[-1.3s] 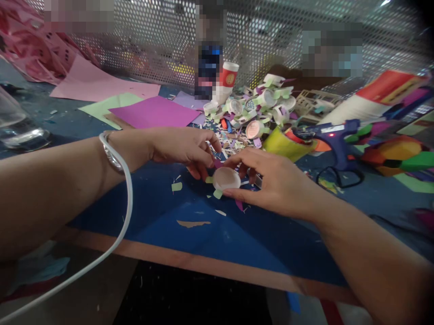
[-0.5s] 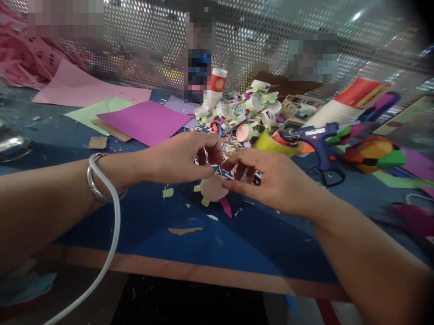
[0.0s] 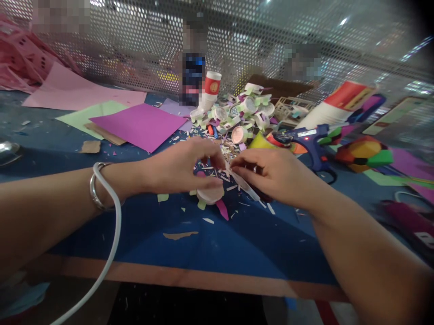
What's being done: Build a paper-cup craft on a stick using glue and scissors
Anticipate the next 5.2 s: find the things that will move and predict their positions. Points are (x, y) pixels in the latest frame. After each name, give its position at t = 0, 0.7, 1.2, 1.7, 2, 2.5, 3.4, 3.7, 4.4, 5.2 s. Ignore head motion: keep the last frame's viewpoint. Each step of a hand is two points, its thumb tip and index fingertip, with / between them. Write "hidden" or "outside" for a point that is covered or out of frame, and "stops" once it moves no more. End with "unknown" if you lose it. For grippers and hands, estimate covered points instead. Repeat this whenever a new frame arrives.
white pen: (243, 183) (237, 185) (233, 188) (261, 160) (264, 167) (254, 177) (250, 186) (248, 182) (261, 179) (239, 164)
left hand: (218, 179)/(220, 166) (222, 177)/(219, 152) (216, 208)/(215, 177) (219, 206)/(215, 181) (218, 207)/(215, 182) (217, 208)/(212, 181) (216, 212)/(212, 183) (215, 212)/(209, 182) stops
right hand: (234, 168)/(232, 173) (237, 176)/(231, 178) (237, 180)/(230, 185) (247, 161)/(247, 162) (246, 165)/(248, 164) (237, 175)/(238, 174) (231, 183)/(233, 185) (231, 179)/(231, 182) (238, 171)/(244, 180) (224, 161)/(226, 170)

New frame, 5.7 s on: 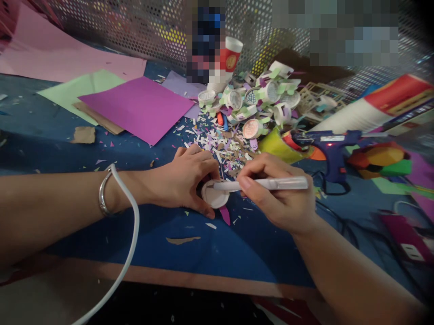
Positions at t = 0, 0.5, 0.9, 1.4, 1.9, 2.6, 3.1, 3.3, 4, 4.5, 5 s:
white pen: (258, 184) (265, 188) (274, 185) (266, 182) (262, 188) (267, 187) (273, 194) (271, 188) (275, 191) (274, 197) (262, 196)
right hand: (242, 178)/(243, 187) (245, 182)/(248, 194) (252, 178)/(254, 189) (247, 175)/(249, 185) (243, 180)/(243, 188) (248, 180)/(249, 189) (250, 185)/(254, 197) (249, 180)/(251, 190) (252, 182)/(254, 193) (253, 185)/(256, 198) (243, 185)/(243, 196)

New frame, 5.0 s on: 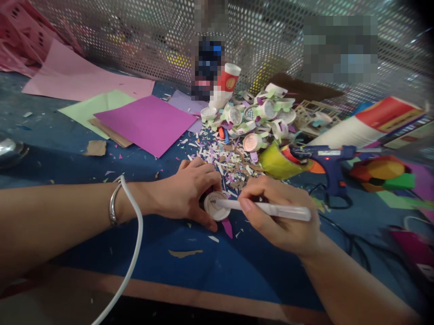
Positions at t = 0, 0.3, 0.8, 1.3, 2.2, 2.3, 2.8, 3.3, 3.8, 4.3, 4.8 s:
white pen: (262, 209) (270, 203) (262, 205) (267, 208) (267, 210) (267, 210) (271, 204) (270, 209) (273, 205) (274, 212) (275, 209)
right hand: (244, 198)/(244, 208) (251, 192)/(253, 203) (244, 195)/(244, 203) (247, 197)/(247, 207) (249, 198)/(249, 210) (249, 198)/(249, 210) (253, 193)/(255, 205) (251, 198)/(251, 210) (255, 194)/(256, 205) (254, 200)/(255, 212) (255, 197)/(257, 210)

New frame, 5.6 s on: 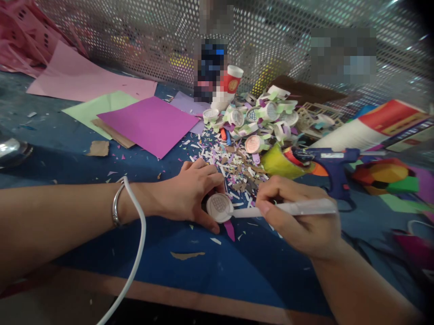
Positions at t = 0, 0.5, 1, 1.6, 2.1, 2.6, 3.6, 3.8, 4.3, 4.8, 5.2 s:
white pen: (283, 209) (281, 209) (275, 210) (269, 211) (265, 216) (266, 216) (267, 213) (267, 215) (275, 210) (280, 204) (280, 206)
right hand: (260, 199)/(265, 213) (258, 195)/(260, 209) (254, 197)/(254, 209) (249, 197)/(249, 208) (245, 204)/(244, 211) (245, 202)/(246, 211) (247, 200)/(248, 212) (246, 204)/(248, 216) (251, 200)/(254, 213) (258, 195)/(261, 207) (256, 196)/(259, 207)

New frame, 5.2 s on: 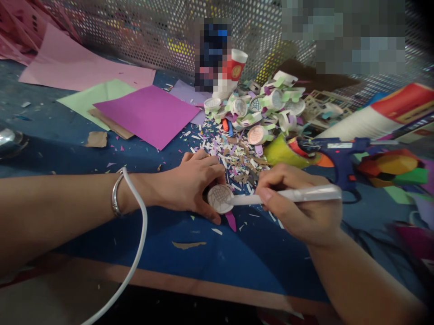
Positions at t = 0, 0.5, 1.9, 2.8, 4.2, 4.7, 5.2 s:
paper-cup turtle craft with green legs and purple tail: (220, 199) (220, 200) (223, 171) (221, 189) stops
white pen: (283, 196) (296, 186) (239, 206) (281, 189) (272, 194) (270, 197) (265, 194)
left hand: (223, 226)/(220, 189) (225, 225)/(219, 189) (226, 189)/(230, 159) (222, 206)/(230, 180) stops
right hand: (259, 187)/(262, 198) (273, 175)/(273, 185) (249, 199)/(238, 198) (274, 191)/(279, 194) (269, 189)/(272, 197) (265, 193)/(270, 200) (258, 196)/(261, 197)

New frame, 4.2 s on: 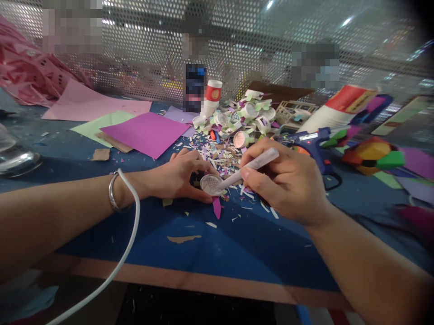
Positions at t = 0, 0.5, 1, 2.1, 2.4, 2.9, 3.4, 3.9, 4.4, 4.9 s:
white pen: (246, 172) (245, 174) (240, 172) (240, 174) (237, 171) (235, 170) (237, 169) (234, 167) (239, 165) (245, 167)
left hand: (213, 200)/(219, 178) (212, 201)/(219, 179) (212, 201)/(219, 178) (213, 202)/(218, 179) (212, 201)/(215, 180) (213, 201)/(214, 180) (214, 202)/(212, 181) (215, 202)/(212, 181) (214, 202)/(210, 181) (213, 203)/(216, 178)
right hand: (242, 168)/(247, 175) (240, 171)/(245, 177) (234, 174)/(238, 176) (233, 174)/(237, 177) (232, 171)/(235, 172) (231, 173)/(232, 174) (232, 172)/(234, 171) (232, 170)/(234, 168) (236, 168)/(237, 167) (241, 168)/(243, 168)

